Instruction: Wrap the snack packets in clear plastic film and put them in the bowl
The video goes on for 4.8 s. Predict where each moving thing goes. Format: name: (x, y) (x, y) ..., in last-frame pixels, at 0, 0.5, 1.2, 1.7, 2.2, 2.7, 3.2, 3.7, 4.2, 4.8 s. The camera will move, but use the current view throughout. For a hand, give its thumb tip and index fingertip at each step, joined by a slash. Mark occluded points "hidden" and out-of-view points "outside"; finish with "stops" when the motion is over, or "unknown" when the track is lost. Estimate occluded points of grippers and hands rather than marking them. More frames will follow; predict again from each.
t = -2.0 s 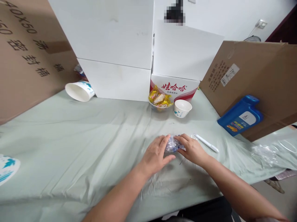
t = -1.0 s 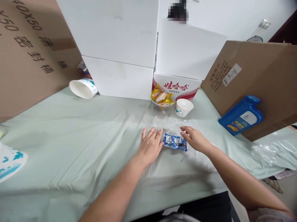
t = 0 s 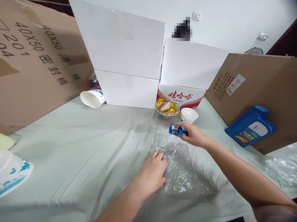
blue snack packet: (178, 130) hidden hidden (176, 106) stops
clear plastic film sheet: (179, 163) (177, 158) (172, 151) (171, 154) (183, 156) (174, 153) (168, 150) (172, 149) (173, 146) (176, 149)
left hand: (165, 180)/(165, 171) (166, 181)/(165, 170) (167, 181)/(165, 170) (166, 174)/(164, 169) (160, 169)/(159, 175) (155, 153)/(152, 159) (149, 151)/(147, 157) (164, 152)/(166, 149) (170, 169)/(174, 155) (156, 167)/(156, 141)
right hand: (182, 134)/(175, 123) (174, 109)/(171, 106) (163, 100)/(164, 98) (193, 179)/(185, 173) (212, 188)/(209, 190) (191, 145)/(190, 146) (186, 142)/(188, 142) (186, 141)/(189, 142) (191, 131)/(193, 132) (199, 160)/(198, 144)

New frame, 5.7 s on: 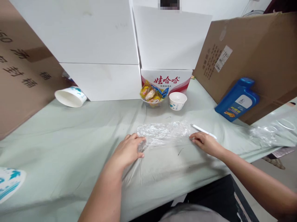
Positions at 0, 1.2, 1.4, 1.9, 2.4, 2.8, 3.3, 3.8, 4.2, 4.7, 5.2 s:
clear plastic film sheet: (166, 134) (166, 137) (167, 138) (168, 143) (168, 145) (166, 145) (163, 144) (181, 156) (179, 150) (176, 147) (174, 145)
left hand: (141, 154)/(146, 139) (135, 152)/(143, 147) (140, 157)/(147, 148) (142, 154)/(144, 156) (141, 142)/(142, 144) (138, 140)/(136, 139) (144, 146)/(145, 141) (175, 165)/(177, 156) (171, 171)/(182, 169) (171, 171)/(181, 161) (160, 150)/(170, 141)
right hand: (194, 140)/(190, 138) (196, 142)/(192, 142) (193, 150)/(190, 142) (198, 151)/(194, 152) (193, 139)/(192, 141) (193, 139)/(192, 137) (185, 164)/(179, 142) (210, 172)/(201, 171) (184, 143)/(181, 144) (172, 134)/(171, 133) (172, 131)/(173, 132)

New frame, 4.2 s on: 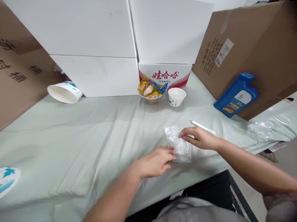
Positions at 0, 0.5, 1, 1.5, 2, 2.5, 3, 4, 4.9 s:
clear plastic film sheet: (178, 146) (175, 142) (173, 140) (172, 140) (167, 135) (166, 132) (168, 131) hidden hidden
small white paper cup with teal print: (176, 97) (176, 97) (176, 97) (176, 97) (176, 97) (176, 97) (176, 97) (174, 95) (203, 91)
left hand: (170, 167)/(181, 164) (170, 166)/(179, 156) (159, 146)/(169, 137) (167, 150)/(172, 152) (161, 136)/(163, 136) (161, 137)/(159, 128) (166, 142)/(171, 139) (162, 140)/(163, 142) (162, 146)/(166, 142)
right hand: (183, 138)/(180, 140) (171, 130)/(170, 129) (171, 127)/(172, 128) (171, 135)/(170, 135) (171, 137)/(173, 138) (171, 130)/(172, 132) (173, 126)/(172, 125) (172, 96)/(174, 95) (201, 96)/(204, 90)

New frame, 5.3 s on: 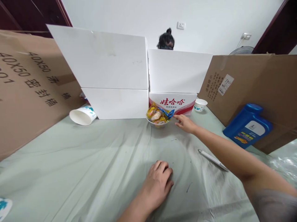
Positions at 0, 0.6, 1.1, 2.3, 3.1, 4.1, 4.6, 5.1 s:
clear bowl of yellow snacks: (158, 117) (167, 119) (206, 115) (201, 112) stops
white paper bowl with teal print: (83, 115) (83, 115) (83, 115) (79, 115) (143, 132) stops
translucent pink plastic bowl: hidden hidden hidden hidden hidden (90, 109) (78, 124) (95, 150)
pile of assorted wrapped snack packets: hidden hidden hidden (75, 92) (75, 92) (80, 97) (65, 115) (88, 139)
left hand: (169, 181)/(173, 176) (168, 182)/(172, 177) (169, 181)/(175, 175) (99, 127)/(95, 121) (85, 114)/(88, 115) (90, 112)/(88, 107) (70, 138)/(70, 131) (91, 170)/(92, 163)
right hand: (177, 123)/(174, 116) (180, 123)/(180, 121) (211, 122)/(215, 117) (136, 151)/(135, 151) (136, 149)/(137, 151) (138, 151)/(138, 154) (137, 150)/(136, 152) (138, 143)/(137, 147)

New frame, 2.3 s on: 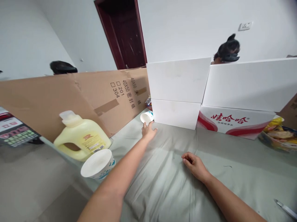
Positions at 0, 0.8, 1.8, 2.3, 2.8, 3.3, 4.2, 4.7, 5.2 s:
white paper bowl with teal print: (147, 117) (192, 144) stops
translucent pink plastic bowl: hidden hidden (150, 113) (143, 123) (152, 146) (159, 163) (154, 158) (163, 138) (169, 126)
pile of assorted wrapped snack packets: (148, 102) (148, 102) (147, 104) (141, 116) (154, 138) (164, 153) (154, 150) (148, 145) (155, 154)
left hand: (157, 129)/(154, 123) (152, 118)/(153, 119) (150, 115)/(149, 111) (140, 132)/(140, 127) (152, 162)/(152, 156) (139, 159)/(134, 150) (137, 147)/(136, 143) (132, 151)/(130, 148) (136, 152)/(132, 145)
right hand: (184, 160)/(183, 160) (185, 159)/(184, 160) (185, 161)/(185, 164) (185, 160)/(183, 161) (188, 154)/(185, 157) (186, 151)/(181, 160) (172, 136)/(172, 138) (154, 121)/(164, 121) (160, 119)/(168, 113)

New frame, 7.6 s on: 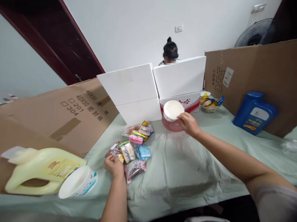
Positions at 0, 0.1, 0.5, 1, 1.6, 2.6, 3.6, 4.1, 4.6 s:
white paper bowl with teal print: (173, 111) (194, 111) (204, 121) stops
red snack packet in clear film: hidden hidden hidden hidden (183, 150) (182, 151) (178, 143) (183, 144) (183, 147)
left hand: (115, 156)/(113, 156) (115, 156)/(113, 156) (119, 146)/(112, 143) (151, 133)/(150, 129) (181, 156)/(182, 151) (181, 156)/(180, 148) (161, 148)/(157, 144) (173, 149)/(174, 144) (175, 151)/(179, 151)
right hand: (180, 119)/(176, 118) (197, 120)/(193, 119) (210, 132)/(207, 127) (212, 144)/(211, 142) (209, 146)/(207, 143) (186, 149)/(185, 149) (195, 135)/(193, 136) (187, 148)/(184, 139) (187, 149)/(185, 150)

